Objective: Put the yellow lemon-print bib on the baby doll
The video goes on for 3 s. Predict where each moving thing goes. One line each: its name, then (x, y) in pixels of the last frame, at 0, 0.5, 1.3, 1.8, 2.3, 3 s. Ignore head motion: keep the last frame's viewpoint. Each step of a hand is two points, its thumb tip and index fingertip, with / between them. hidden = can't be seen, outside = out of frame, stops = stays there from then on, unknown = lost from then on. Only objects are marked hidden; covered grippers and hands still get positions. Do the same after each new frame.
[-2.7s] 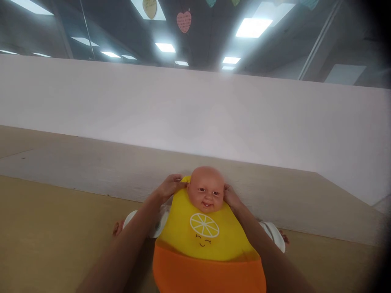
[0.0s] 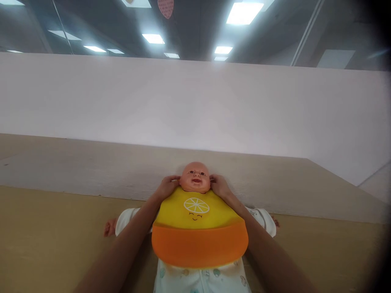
left hand: (182, 182)/(185, 181) (176, 187)/(175, 190) (158, 219)/(165, 216) unknown
right hand: (204, 177)/(205, 177) (213, 191)/(209, 188) (233, 227)/(232, 229) (236, 241)/(230, 229) (252, 239)/(252, 247) (273, 220)/(271, 221)

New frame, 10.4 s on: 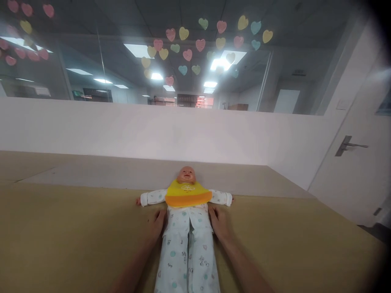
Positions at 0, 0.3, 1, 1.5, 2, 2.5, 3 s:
right hand: (209, 205)/(208, 213) (212, 201)/(211, 202) (211, 205)/(208, 197) stops

